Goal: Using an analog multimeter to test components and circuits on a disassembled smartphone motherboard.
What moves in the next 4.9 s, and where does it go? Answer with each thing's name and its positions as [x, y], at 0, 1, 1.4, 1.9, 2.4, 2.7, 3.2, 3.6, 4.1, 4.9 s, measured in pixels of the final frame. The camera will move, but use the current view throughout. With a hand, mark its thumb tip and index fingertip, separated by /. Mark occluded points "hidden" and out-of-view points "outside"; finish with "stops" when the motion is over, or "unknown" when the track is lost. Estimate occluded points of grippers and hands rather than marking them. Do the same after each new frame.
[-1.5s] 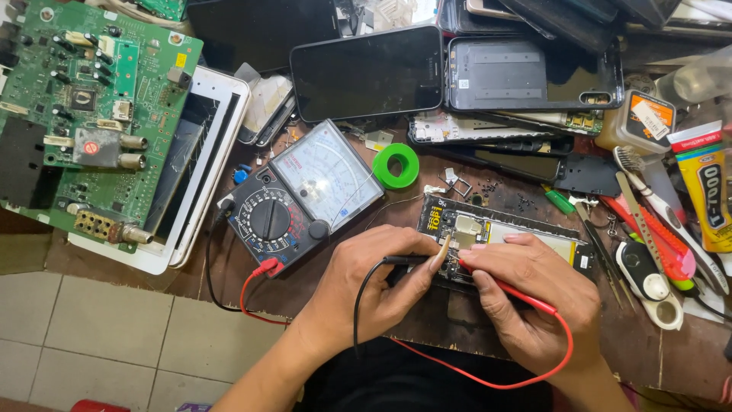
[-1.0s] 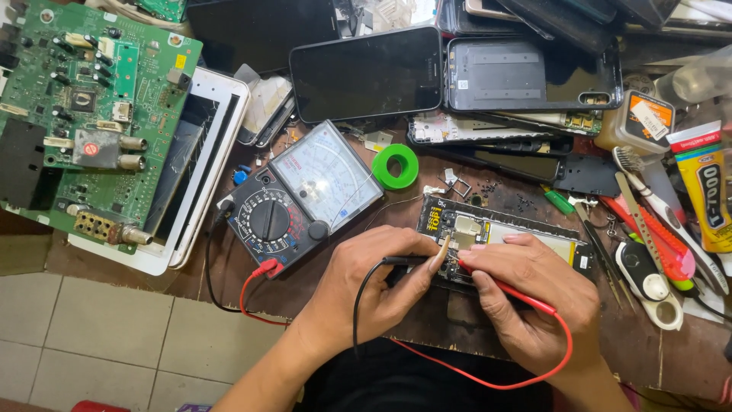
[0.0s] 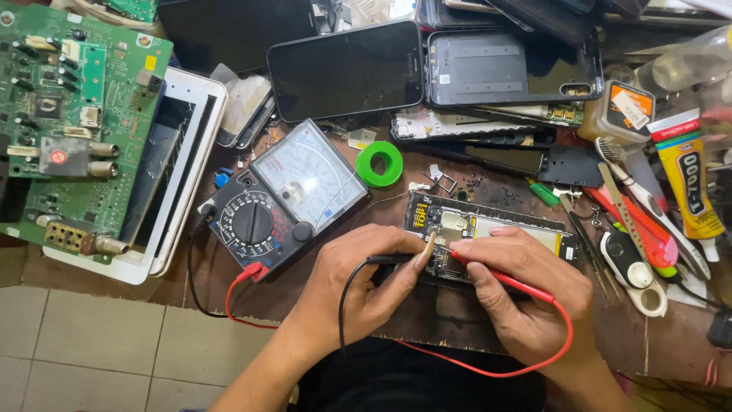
red multimeter probe: [504, 279] [504, 249] stops
right hand: [473, 267]/[459, 251] [469, 238]/[456, 237] stops

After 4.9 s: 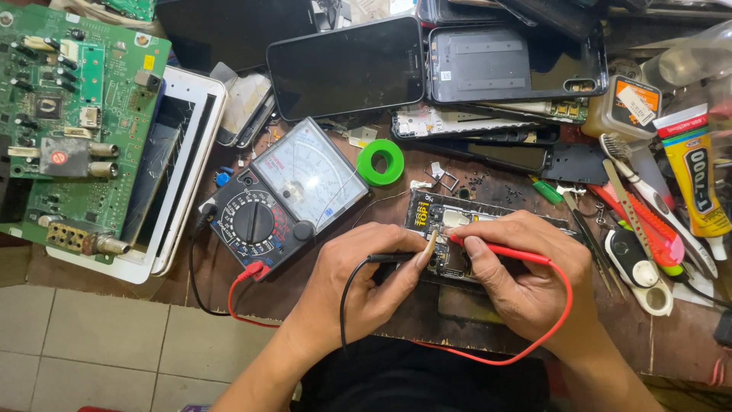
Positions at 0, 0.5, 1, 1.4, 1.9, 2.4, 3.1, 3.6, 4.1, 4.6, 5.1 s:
red multimeter probe: [503, 251] [502, 250] [500, 251] [501, 252] [593, 242] [576, 265] [559, 274] [581, 252] [590, 231] [590, 238] [574, 268]
black multimeter probe: [391, 257] [391, 257] [392, 258] [391, 258] [394, 258] [390, 273] [389, 305] [384, 278] [398, 294] [390, 288] [372, 275]
opened smartphone with exposed motherboard and battery: [487, 245] [487, 245] [487, 245] [487, 245] [487, 245] [491, 247] [490, 250] [495, 233] [502, 220] [507, 225] [496, 243]
left hand: [427, 255]/[425, 257] [426, 255]/[425, 257] [426, 255]/[424, 259] [426, 255]/[424, 259] [427, 256]/[427, 254] [430, 266]/[436, 257] [419, 277]/[428, 272] [423, 263]/[422, 231] [447, 270]/[426, 258] [436, 271]/[426, 247] [392, 267]/[394, 248]
right hand: [471, 241]/[455, 238] [469, 241]/[455, 237] [469, 240]/[455, 236] [469, 242]/[455, 235] [572, 243]/[547, 207] [521, 292]/[541, 247] [513, 296]/[527, 254] [539, 276]/[541, 237] [550, 251]/[541, 220] [551, 260]/[542, 223] [542, 284]/[530, 252]

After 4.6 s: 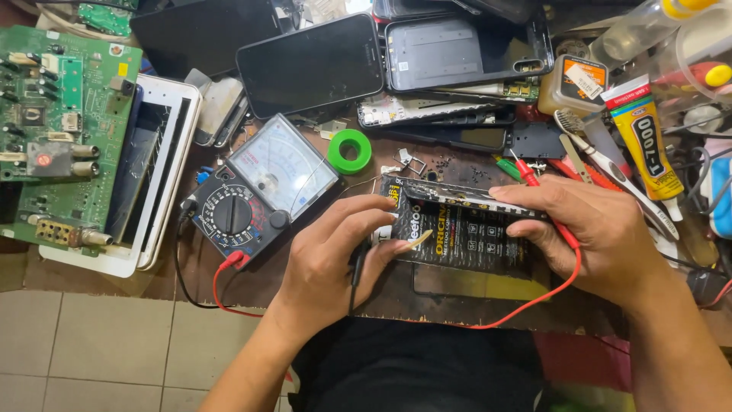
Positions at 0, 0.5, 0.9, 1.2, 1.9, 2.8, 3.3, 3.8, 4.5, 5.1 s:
red multimeter probe: [547, 204] [533, 232] [526, 251] [523, 266] [479, 261] [472, 257] [469, 255] [468, 246] stops
black multimeter probe: [359, 261] [339, 248] [357, 246] [353, 240] [363, 237] stops
opened smartphone with exposed motherboard and battery: [471, 199] [466, 218] [466, 228] [466, 225] [459, 224] stops
left hand: [402, 243]/[391, 221] [359, 240]/[357, 221] [385, 246]/[380, 233] [377, 232]/[381, 226] [393, 236]/[393, 227] stops
right hand: [513, 228]/[503, 195] [505, 251]/[493, 222] [492, 270]/[488, 235] [507, 277]/[496, 225] [449, 247]/[439, 233] [439, 240]/[429, 232] stops

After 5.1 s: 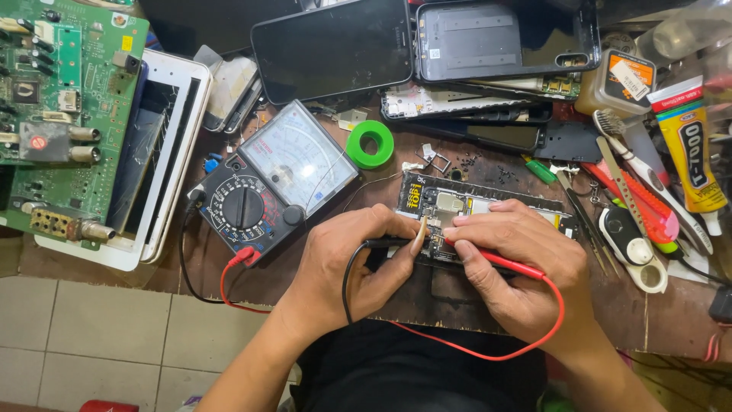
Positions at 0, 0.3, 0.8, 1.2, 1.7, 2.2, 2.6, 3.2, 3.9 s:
red multimeter probe: [495, 259] [495, 259] [504, 260] [527, 259] [509, 210] [501, 206] [498, 207] [495, 212] [493, 213]
right hand: [464, 244]/[450, 239] [462, 243]/[451, 239] [470, 245]/[456, 239] [490, 246]/[479, 235] [467, 205]/[461, 205] [461, 199]/[454, 200] [458, 200]/[452, 200] [456, 203]/[450, 204] [453, 205]/[450, 205]

